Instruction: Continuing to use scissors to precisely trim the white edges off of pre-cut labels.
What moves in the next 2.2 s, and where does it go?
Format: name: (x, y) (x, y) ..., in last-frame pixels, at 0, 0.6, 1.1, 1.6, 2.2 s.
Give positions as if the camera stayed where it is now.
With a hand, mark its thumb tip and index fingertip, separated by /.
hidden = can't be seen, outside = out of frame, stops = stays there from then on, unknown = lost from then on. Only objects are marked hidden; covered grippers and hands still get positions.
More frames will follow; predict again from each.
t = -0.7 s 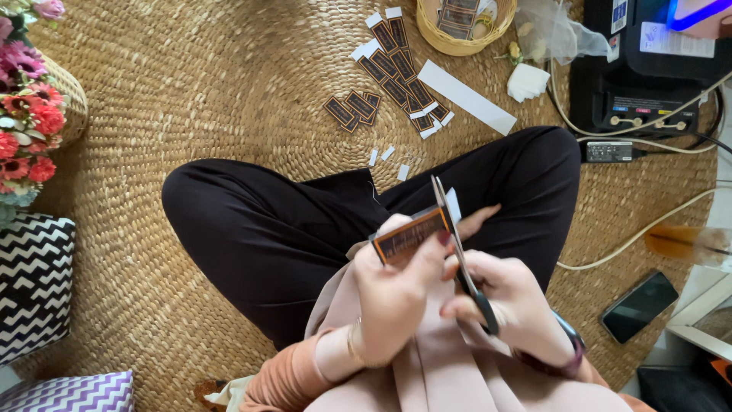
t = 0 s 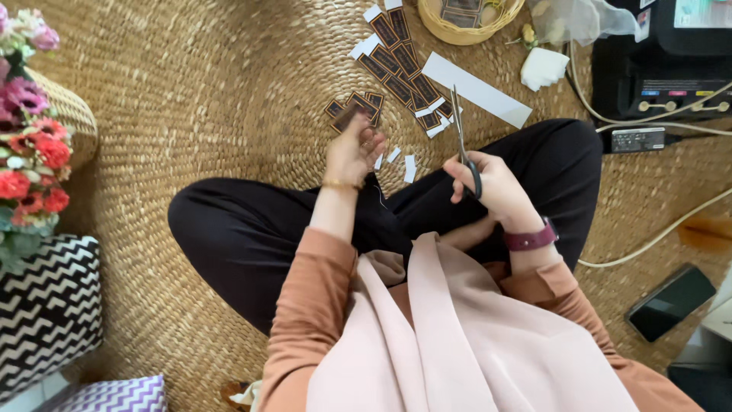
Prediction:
black-handled scissors: (462, 150) (463, 146) (464, 146) (524, 127) (643, 216)
single dark label with orange border: (353, 113) (336, 102) stops
strip of dark labels with white ends: (406, 64) (406, 64) (418, 45) (478, 133) outside
left hand: (371, 120)/(370, 134) (442, 97)/(416, 85) (412, 80)/(403, 72) (395, 212)/(410, 201) (218, 324)/(258, 320)
right hand: (446, 165)/(449, 174) (446, 157)/(448, 161) (445, 163)/(447, 162) (484, 159)/(488, 130) (530, 277)/(553, 225)

